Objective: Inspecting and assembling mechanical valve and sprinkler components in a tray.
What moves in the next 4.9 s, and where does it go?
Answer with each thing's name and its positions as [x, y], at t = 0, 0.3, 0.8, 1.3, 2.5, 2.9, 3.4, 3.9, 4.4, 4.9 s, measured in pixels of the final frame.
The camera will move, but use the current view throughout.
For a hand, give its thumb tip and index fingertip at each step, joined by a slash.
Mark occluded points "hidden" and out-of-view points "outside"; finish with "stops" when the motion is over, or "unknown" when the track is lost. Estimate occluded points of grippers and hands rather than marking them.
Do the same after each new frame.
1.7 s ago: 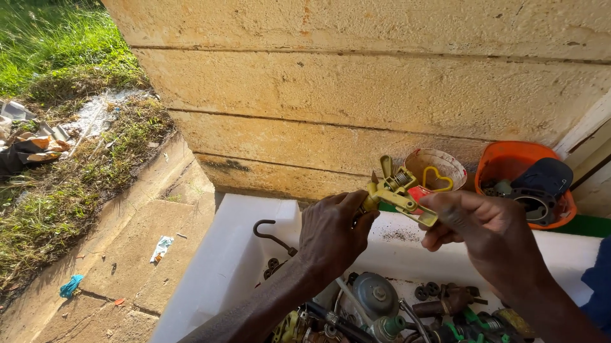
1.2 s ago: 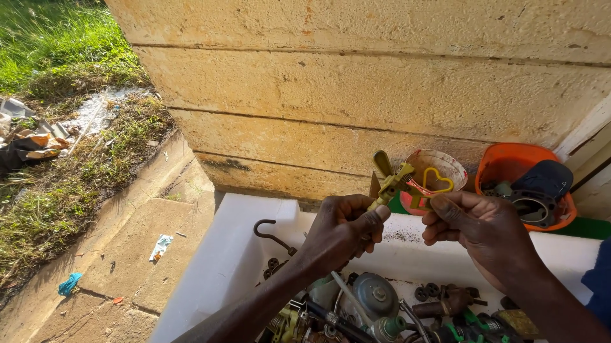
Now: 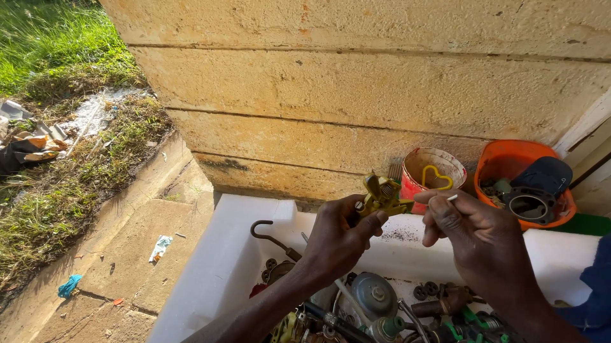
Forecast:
yellow brass impact sprinkler: [379, 202] [370, 200] [373, 198] [376, 198] [383, 222] [378, 218] stops
thin pale pin: [452, 198] [427, 212] [420, 211] [419, 214] [403, 220] stops
left hand: [385, 212]/[385, 215] [381, 201]/[373, 229] [385, 203]/[378, 230] [385, 204]/[385, 213] [393, 230]/[402, 211] [389, 230]/[388, 221] [386, 229]/[387, 230] [381, 228]/[383, 230] [389, 229]/[392, 217] [380, 230]/[380, 234]
right hand: [436, 200]/[414, 206] [422, 215]/[412, 205] [419, 218]/[421, 213] [415, 221]/[417, 214] [407, 219]/[399, 237] [404, 224]/[406, 251] [400, 232]/[403, 230] [397, 229]/[398, 229] [409, 212]/[400, 239] [402, 225]/[395, 241]

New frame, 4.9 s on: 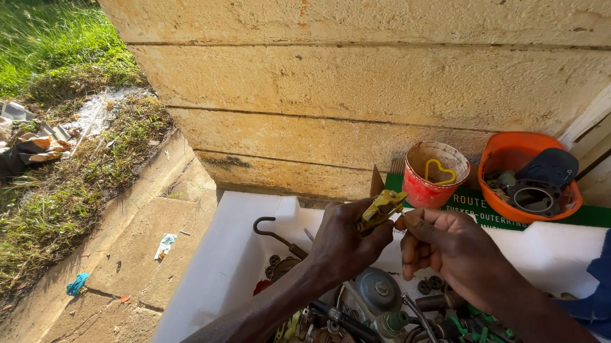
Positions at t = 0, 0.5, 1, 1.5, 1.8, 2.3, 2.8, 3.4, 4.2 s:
yellow brass impact sprinkler: [381, 211] [380, 209] [363, 198] [359, 209] [366, 218] [365, 215] [354, 213] [337, 213] [356, 196]
thin pale pin: [402, 214] [401, 216] [435, 185] [461, 180] [456, 178] [455, 178] [422, 198] hidden hidden
left hand: [383, 224]/[383, 228] [390, 221]/[390, 221] [385, 210]/[384, 207] [388, 214]/[360, 198] [399, 228]/[380, 224] [396, 220]/[361, 209] [384, 198]/[368, 217] [338, 181]/[340, 189] [369, 191]/[369, 183]
right hand: [405, 219]/[399, 236] [399, 225]/[397, 243] [436, 198]/[421, 210] [459, 189]/[439, 200] [453, 182]/[440, 197] [452, 188]/[439, 197] [420, 207]/[406, 202] [370, 264]/[354, 264] [398, 224]/[387, 252]

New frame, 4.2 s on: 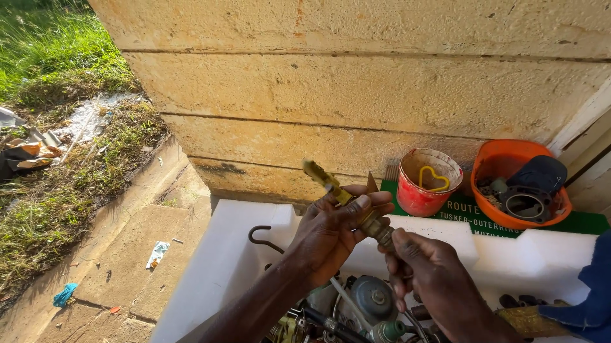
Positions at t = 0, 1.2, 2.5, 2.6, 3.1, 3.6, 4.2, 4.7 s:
yellow brass impact sprinkler: [353, 205] [355, 198] [352, 194] [352, 192] [354, 193] [353, 186] stops
thin pale pin: hidden [404, 279] [406, 259] [385, 249] [401, 269] [401, 267] [400, 264] [400, 272]
left hand: [367, 201]/[366, 193] [348, 184]/[373, 188] [345, 183]/[368, 186] [345, 184]/[368, 186] [352, 190]/[368, 188] [362, 197]/[364, 195] stops
right hand: [395, 233]/[384, 261] [401, 227]/[384, 269] [381, 247]/[381, 266] [389, 240]/[376, 267] [388, 239]/[379, 265] [387, 241]/[378, 267] [395, 231]/[375, 262] [388, 239]/[374, 268]

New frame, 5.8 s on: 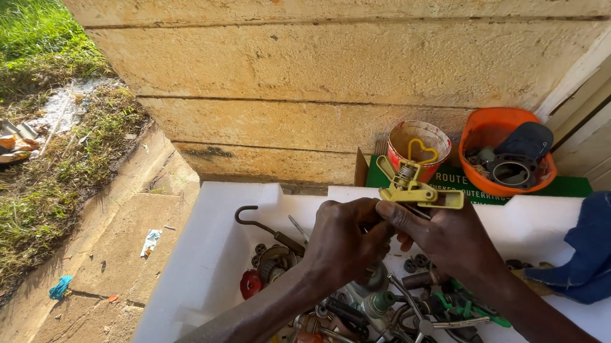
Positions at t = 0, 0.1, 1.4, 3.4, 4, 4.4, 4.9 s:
yellow brass impact sprinkler: [406, 195] [415, 200] [440, 166] [438, 172] [428, 154] stops
left hand: [397, 220]/[395, 229] [408, 230]/[404, 229] [367, 203]/[360, 174] unknown
right hand: [383, 204]/[394, 225] [389, 202]/[383, 208] [443, 154]/[442, 163] [445, 181]/[454, 177] [419, 302]/[412, 291] [431, 327]/[431, 318] [433, 312]/[442, 320]

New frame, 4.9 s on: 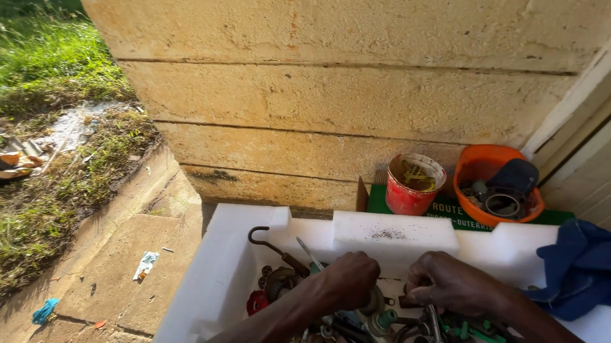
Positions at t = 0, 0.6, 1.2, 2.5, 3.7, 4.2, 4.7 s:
thin pale pin: hidden hidden hidden hidden hidden [388, 265] [399, 259]
green and black plastic sprinkler: [473, 330] [473, 330] [473, 330] [451, 280] [393, 214] [361, 200] [347, 200]
hooked metal rod: hidden hidden hidden [427, 218] hidden hidden [370, 269]
left hand: [362, 290]/[359, 291] [354, 293]/[349, 289] [354, 280]/[350, 287] [404, 282]/[397, 265] [377, 220]/[386, 207] [385, 218]/[386, 210] [350, 206]/[364, 203]
right hand: [408, 299]/[416, 305] [409, 280]/[438, 286] [412, 271]/[429, 286] [422, 245]/[430, 259] [438, 196]/[438, 184] [398, 226]/[373, 232] [410, 218]/[410, 239]

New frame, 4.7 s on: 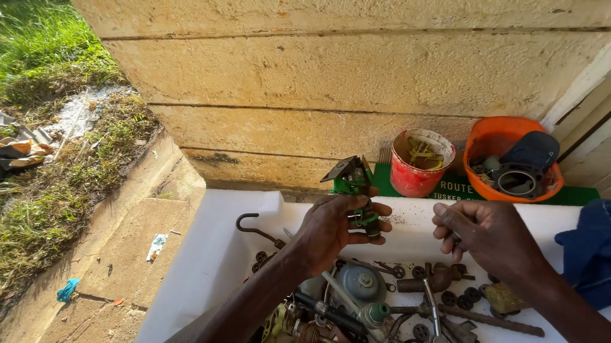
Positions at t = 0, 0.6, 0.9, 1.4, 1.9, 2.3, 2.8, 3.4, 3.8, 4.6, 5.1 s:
thin pale pin: [418, 259] [434, 252] [442, 249] [491, 234] [483, 234] [471, 240] [471, 236] [465, 240] [462, 243] [477, 238] hidden
green and black plastic sprinkler: [358, 195] [355, 195] [336, 182] [366, 201] [367, 202] [368, 203] [374, 207] [382, 210] [380, 211] [382, 208] [376, 208]
hooked metal rod: [384, 270] [364, 269] [392, 247] [427, 221] [421, 224] [414, 232] [446, 209] [457, 197] [438, 215] [451, 208] [453, 201]
left hand: [363, 199]/[380, 195] [348, 201]/[367, 197] [336, 183]/[359, 179] [378, 231]/[365, 226] [382, 232]/[370, 229] [386, 230]/[367, 227] [393, 229]/[375, 235] [392, 236]/[378, 235] [392, 236]/[372, 231] [399, 232]/[393, 227] [382, 222]/[381, 219]
right hand: [432, 213]/[431, 236] [384, 281]/[388, 284] [404, 253]/[418, 269] [447, 237]/[437, 245] [441, 236]/[437, 250] [435, 239]/[435, 252] [427, 223]/[437, 246] [436, 213]/[437, 236] [418, 232]/[434, 257] [433, 222]/[429, 242] [445, 214]/[435, 237]

